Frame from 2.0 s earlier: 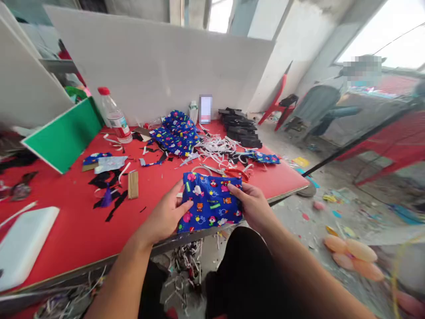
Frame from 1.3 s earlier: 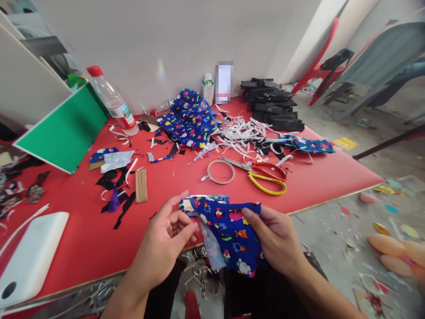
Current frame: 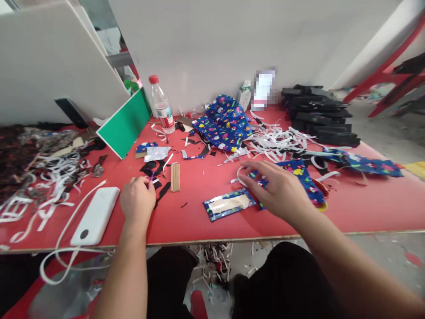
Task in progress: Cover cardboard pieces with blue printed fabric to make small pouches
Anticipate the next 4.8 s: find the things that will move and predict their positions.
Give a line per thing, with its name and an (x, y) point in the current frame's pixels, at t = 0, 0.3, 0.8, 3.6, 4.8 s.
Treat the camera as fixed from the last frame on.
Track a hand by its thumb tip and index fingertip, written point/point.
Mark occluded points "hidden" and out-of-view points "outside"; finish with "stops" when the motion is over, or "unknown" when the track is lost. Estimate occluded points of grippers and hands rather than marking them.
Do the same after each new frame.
cardboard strip edged with blue fabric: (229, 204) (229, 204) (229, 204) (229, 204) (240, 202)
purple tassel: (155, 182) (153, 177) (196, 218) hidden hidden
left hand: (149, 180)/(149, 184) (147, 180)/(150, 178) (218, 232)/(209, 190) (259, 219)/(265, 227) (246, 199)/(249, 197)
right hand: (243, 175)/(241, 164) (199, 183)/(193, 166) (205, 215)/(207, 217) (279, 231)/(265, 225) (260, 189)/(253, 181)

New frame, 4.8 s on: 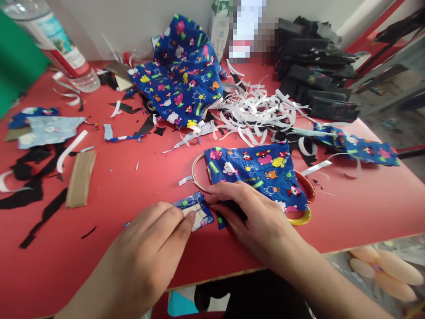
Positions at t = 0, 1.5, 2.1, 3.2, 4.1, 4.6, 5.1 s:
blue printed fabric square: (258, 175) (258, 175) (253, 181) (224, 205) (217, 189) (181, 210) (183, 233)
cardboard strip edged with blue fabric: (193, 212) (171, 230) (165, 230) (189, 278) (175, 271) stops
left hand: (186, 231)/(198, 219) (159, 242)/(166, 187) (127, 213)/(129, 161) (186, 246)/(190, 251) (124, 273)/(122, 227) (138, 242)/(153, 216) (119, 216)/(126, 210)
right hand: (217, 202)/(206, 191) (234, 143)/(235, 128) (234, 158)/(240, 146) (245, 174)/(248, 153) (241, 205)/(238, 206) (186, 237)/(179, 231) (244, 220)/(209, 207)

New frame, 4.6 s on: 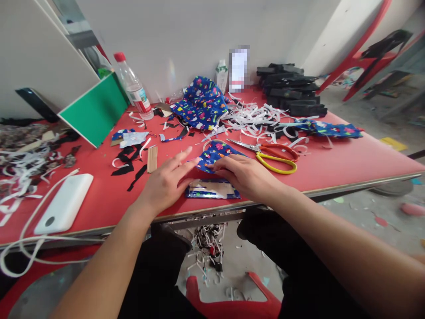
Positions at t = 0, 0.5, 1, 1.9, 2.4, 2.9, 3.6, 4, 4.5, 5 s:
blue printed fabric square: (214, 156) (217, 154) (213, 170) (213, 174) (213, 176) (212, 174) stops
left hand: (192, 176)/(199, 163) (191, 150)/(192, 149) (183, 192)/(194, 186) (187, 198)/(195, 196) (185, 197)/(191, 190) (181, 199)/(192, 194) (206, 214)/(210, 191) (211, 208)/(211, 183) (214, 211)/(216, 191) (221, 218)/(221, 188)
right hand: (218, 169)/(213, 172) (244, 148)/(228, 146) (239, 180)/(226, 178) (241, 181)/(227, 178) (238, 184)/(224, 180) (224, 174)/(223, 160) (230, 187)/(223, 162) (230, 183)/(225, 156) (234, 186)/(224, 162) (221, 168)/(223, 153)

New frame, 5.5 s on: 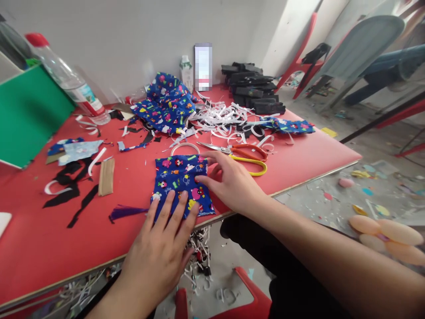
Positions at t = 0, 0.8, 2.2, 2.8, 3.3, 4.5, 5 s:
left hand: (198, 244)/(198, 203) (196, 239)/(193, 200) (199, 242)/(194, 200) (198, 242)/(194, 200) (199, 243)/(194, 202) (190, 219)/(195, 208) (185, 218)/(192, 214)
right hand: (198, 178)/(200, 159) (212, 207)/(209, 210) (221, 211)/(207, 210) (222, 212)/(211, 212) (220, 214)/(213, 213) (211, 207)/(207, 207) (207, 202)/(208, 205)

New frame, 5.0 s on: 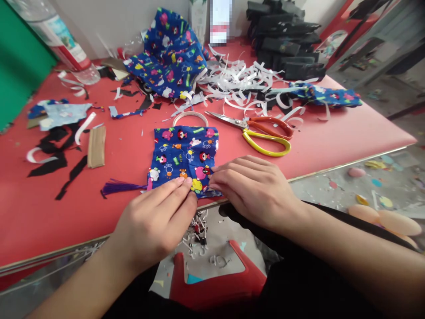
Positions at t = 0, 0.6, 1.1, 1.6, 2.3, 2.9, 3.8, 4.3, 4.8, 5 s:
blue printed fabric square: (184, 160) (184, 159) (183, 160) (184, 161) (193, 170) (189, 195) (208, 201) (204, 191) stops
purple tassel: (119, 187) (119, 187) (119, 187) (119, 187) (122, 179) (127, 171) (179, 130) (185, 134) (185, 129) (178, 129)
left hand: (185, 199)/(194, 195) (186, 202)/(203, 187) (188, 213)/(208, 190) (190, 217)/(212, 193) (177, 215)/(174, 191) (146, 188)/(141, 193) (166, 146)/(161, 145) (192, 137)/(196, 152) (205, 146)/(204, 150) (190, 130)/(198, 144)
right hand: (213, 183)/(214, 186) (219, 197)/(215, 198) (221, 202)/(214, 200) (225, 200)/(217, 185) (194, 218)/(195, 204) (156, 179)/(166, 170) (177, 151)/(182, 144) (199, 138)/(201, 148) (201, 136)/(201, 144) (204, 123)/(210, 121)

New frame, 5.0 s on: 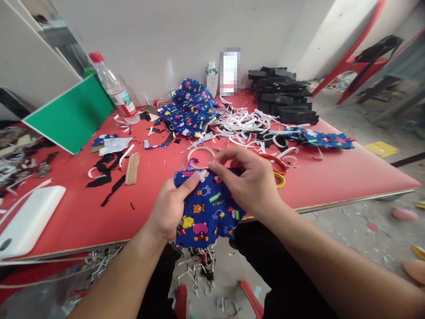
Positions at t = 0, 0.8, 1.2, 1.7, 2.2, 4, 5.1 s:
blue printed fabric square: (207, 210) (191, 179) (196, 181) (201, 180) (200, 182) (195, 179) (210, 171)
purple tassel: (193, 163) (147, 169) (156, 175) (168, 162) (167, 167) (149, 164) (158, 167)
left hand: (200, 168)/(205, 175) (183, 159)/(182, 163) (187, 163)/(181, 163) (192, 168)/(186, 168) (174, 165)/(178, 166) (166, 159)/(169, 179) (181, 164)/(177, 172)
right hand: (210, 162)/(214, 160) (194, 171)/(197, 173) (196, 169)/(198, 170) (200, 177)/(202, 175) (212, 155)/(219, 182) (204, 168)/(206, 175) (227, 150)/(233, 176)

